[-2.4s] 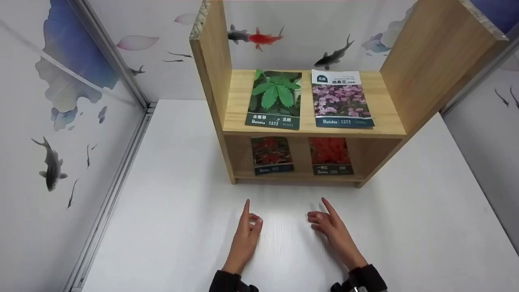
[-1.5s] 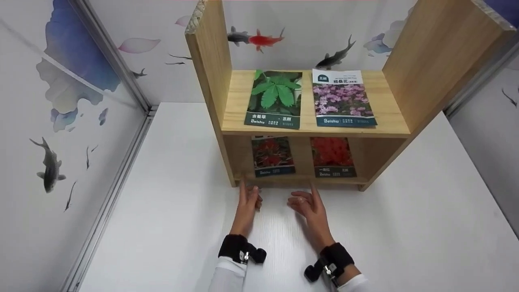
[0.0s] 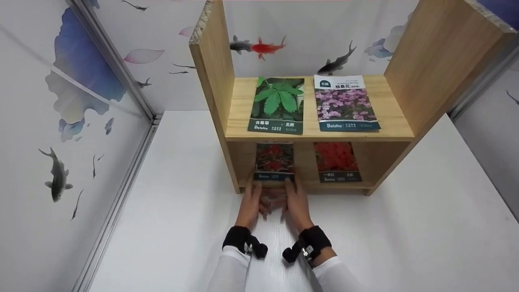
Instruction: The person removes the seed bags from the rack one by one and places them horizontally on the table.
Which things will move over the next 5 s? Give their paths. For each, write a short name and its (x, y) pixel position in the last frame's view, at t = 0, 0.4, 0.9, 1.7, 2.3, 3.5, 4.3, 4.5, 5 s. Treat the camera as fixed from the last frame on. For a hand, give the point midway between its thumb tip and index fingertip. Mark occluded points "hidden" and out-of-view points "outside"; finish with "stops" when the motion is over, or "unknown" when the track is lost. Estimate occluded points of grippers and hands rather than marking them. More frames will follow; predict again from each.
seed packet with red flowers and white header: (274, 158) (275, 159) (277, 163) (274, 175) (275, 184) (275, 196) (261, 207) (260, 210) (256, 215)
left hand: (260, 179) (262, 178) (261, 184) (258, 189) (260, 198) (259, 205) (245, 216) (243, 219) (238, 225)
right hand: (297, 175) (294, 173) (297, 183) (297, 194) (298, 202) (294, 215) (283, 220) (282, 222) (278, 225)

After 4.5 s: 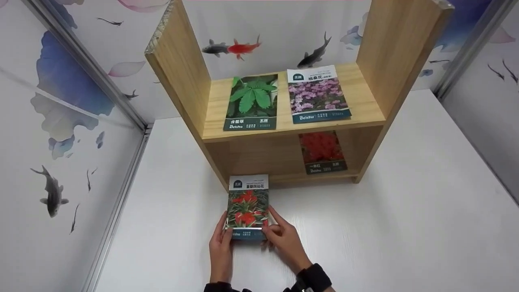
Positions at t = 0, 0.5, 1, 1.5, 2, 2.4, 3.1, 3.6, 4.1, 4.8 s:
seed packet with red flowers and white header: (248, 207) (245, 213) (245, 218) (244, 221) (239, 222) (234, 222) (226, 223) stops
left hand: (233, 217) (229, 223) (229, 227) (229, 231) (224, 232) (220, 233) (214, 236) (214, 236) (215, 235) (212, 238)
right hand: (270, 216) (267, 220) (268, 222) (266, 223) (261, 225) (257, 227) (248, 227) (246, 227) (244, 228) (243, 230)

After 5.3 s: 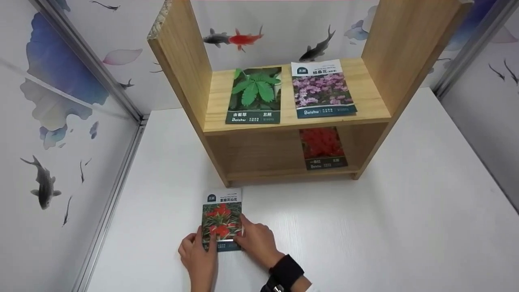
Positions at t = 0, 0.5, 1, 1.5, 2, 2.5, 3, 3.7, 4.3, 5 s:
left hand: (211, 231) (204, 229) (202, 229) (210, 231) (248, 226) (279, 221) (287, 210) (297, 199) (299, 199) (302, 200)
right hand: (241, 225) (244, 217) (256, 212) (265, 210) (296, 207) (324, 207) (350, 200) (364, 193) (358, 192) (357, 192)

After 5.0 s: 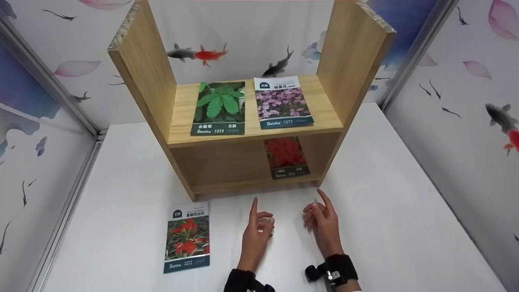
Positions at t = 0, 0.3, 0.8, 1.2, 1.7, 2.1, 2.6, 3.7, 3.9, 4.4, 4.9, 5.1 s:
red salvia seed packet: (286, 156) (286, 156) (286, 156) (286, 156) (286, 156) (285, 158) (284, 166) (279, 174) (278, 176) (273, 180) (274, 182) (274, 189)
left hand: (269, 209) (265, 205) (271, 194) (272, 186) (280, 181) (278, 182) (275, 188) (265, 199) (263, 200) (259, 202) (260, 202) (259, 208)
right hand: (319, 197) (318, 196) (316, 188) (313, 180) (308, 178) (308, 180) (308, 185) (304, 198) (304, 198) (301, 203) stops

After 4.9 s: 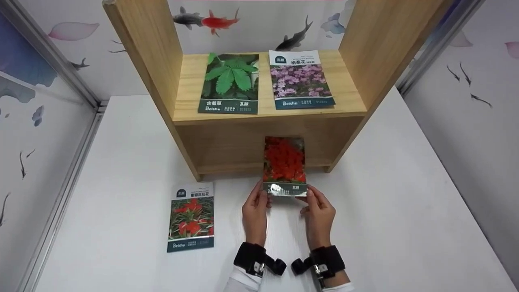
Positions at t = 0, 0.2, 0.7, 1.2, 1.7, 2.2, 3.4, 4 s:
red salvia seed packet: (285, 166) (284, 173) (278, 187) (270, 197) (265, 202) (261, 204) (249, 207) (242, 207)
left hand: (268, 187) (266, 192) (259, 207) (252, 217) (247, 223) (243, 225) (236, 233) (232, 234)
right hand: (312, 189) (311, 189) (303, 190) (296, 193) (289, 197) (284, 199) (268, 205) (261, 203)

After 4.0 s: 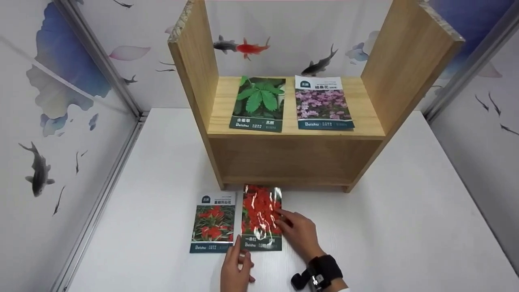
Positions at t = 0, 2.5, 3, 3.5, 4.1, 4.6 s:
right hand: (279, 216) (278, 214) (278, 214) (284, 207) (290, 183) (288, 135)

